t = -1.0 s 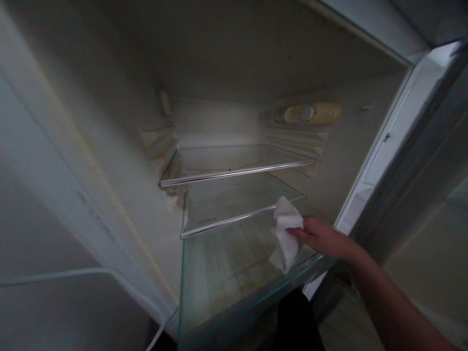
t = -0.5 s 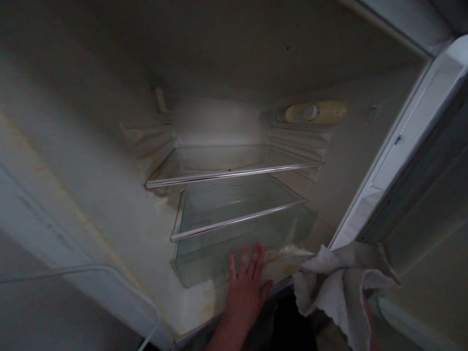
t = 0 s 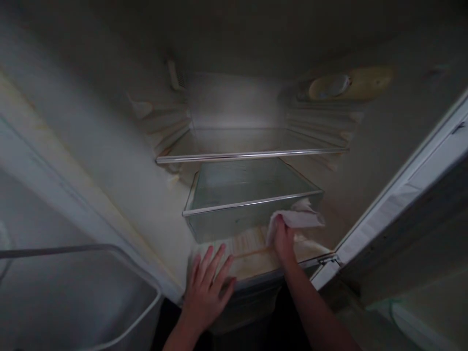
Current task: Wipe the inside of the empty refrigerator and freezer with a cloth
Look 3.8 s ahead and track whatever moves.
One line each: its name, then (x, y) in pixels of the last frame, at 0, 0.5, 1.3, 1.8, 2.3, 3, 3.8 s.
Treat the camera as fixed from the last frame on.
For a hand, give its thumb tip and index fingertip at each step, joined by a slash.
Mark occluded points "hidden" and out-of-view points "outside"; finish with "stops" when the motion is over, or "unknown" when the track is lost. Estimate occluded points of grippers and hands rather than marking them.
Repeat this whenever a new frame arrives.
white cloth: (294, 218) (219, 245) (315, 251) (312, 255) (313, 250) (314, 253) outside
left hand: (232, 275)/(234, 257) (185, 271)/(182, 272) (192, 265)/(195, 257) (196, 263)/(197, 257) (196, 263)/(196, 258) (198, 262)/(197, 258) outside
right hand: (279, 216)/(278, 212) (197, 282)/(197, 256) (292, 262)/(306, 246) (294, 269)/(302, 249) (284, 265)/(302, 244) (284, 265)/(302, 245) outside

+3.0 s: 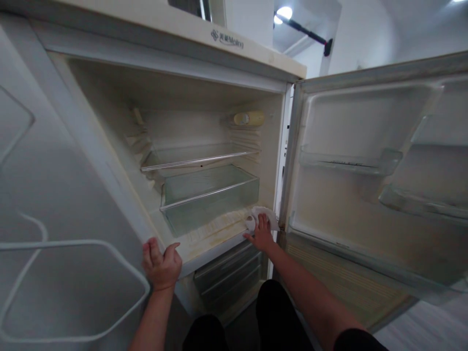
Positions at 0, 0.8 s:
white cloth: (262, 219) (279, 313)
left hand: (177, 246)/(176, 245) (273, 297)/(271, 288)
right hand: (244, 233)/(254, 218) (293, 298)/(272, 300)

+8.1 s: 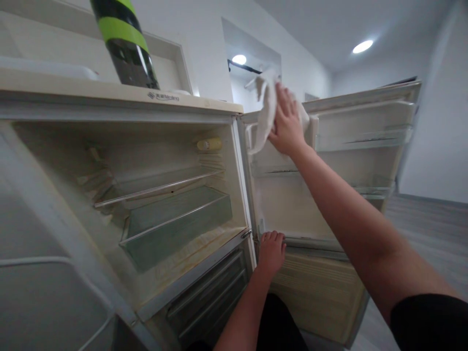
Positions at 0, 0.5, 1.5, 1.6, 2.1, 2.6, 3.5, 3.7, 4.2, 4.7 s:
white cloth: hidden hidden (258, 136) (252, 146) (250, 181) (274, 176) (269, 166) (284, 170) (279, 169) (265, 168)

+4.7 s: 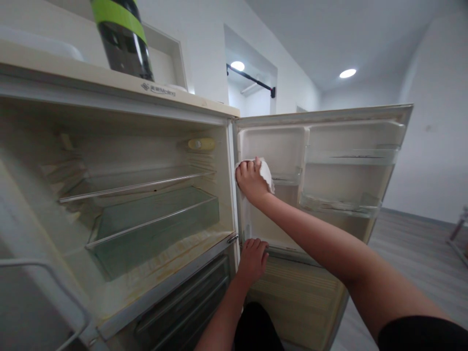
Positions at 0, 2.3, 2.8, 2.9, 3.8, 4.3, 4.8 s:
white cloth: (258, 173) (316, 125) (327, 142) (329, 145) (343, 135) (314, 169) (330, 167)
left hand: (266, 254)/(268, 248) (289, 254)/(273, 254) stops
right hand: (241, 174)/(239, 171) (311, 138)/(316, 140) unknown

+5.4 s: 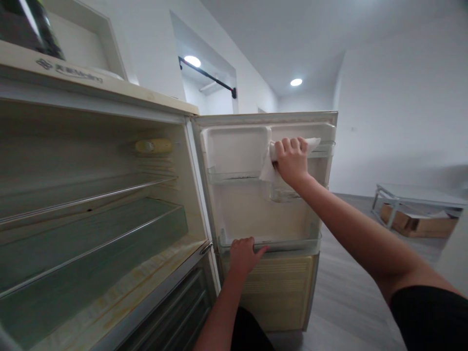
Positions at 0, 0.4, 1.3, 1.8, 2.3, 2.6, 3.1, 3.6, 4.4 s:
white cloth: (276, 158) (308, 161) (302, 144) (298, 134) (283, 176) (298, 175) (282, 181) (285, 188) (292, 206)
left hand: (268, 248)/(254, 250) (266, 252)/(252, 255) (263, 256)/(248, 260) stops
right hand: (280, 158)/(274, 148) (313, 159)/(310, 152) unknown

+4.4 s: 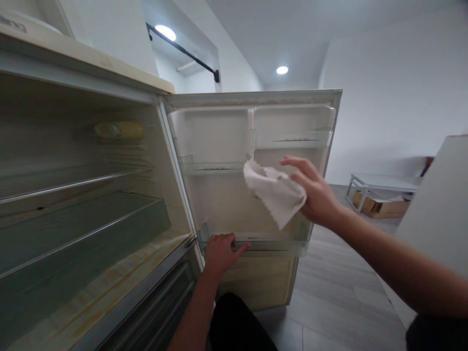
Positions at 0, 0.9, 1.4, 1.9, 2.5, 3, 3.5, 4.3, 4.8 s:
white cloth: (276, 192) (260, 185) (296, 190) (268, 189) (216, 202) (212, 196) (222, 209) (206, 207) (248, 223)
left hand: (249, 244)/(233, 249) (249, 243)/(234, 249) (251, 241)/(236, 246) (252, 237)/(238, 243) (254, 236)/(238, 239) (252, 239)/(237, 240) (251, 242)/(236, 242) (250, 242)/(236, 245) (248, 244)/(234, 247)
right hand: (284, 189)/(275, 187) (254, 191)/(245, 181) (305, 190)/(295, 179) (272, 188)/(271, 179) (214, 207)/(207, 189) (219, 191)/(205, 180) (225, 210)/(222, 203) (207, 205)/(198, 188) (251, 231)/(244, 231)

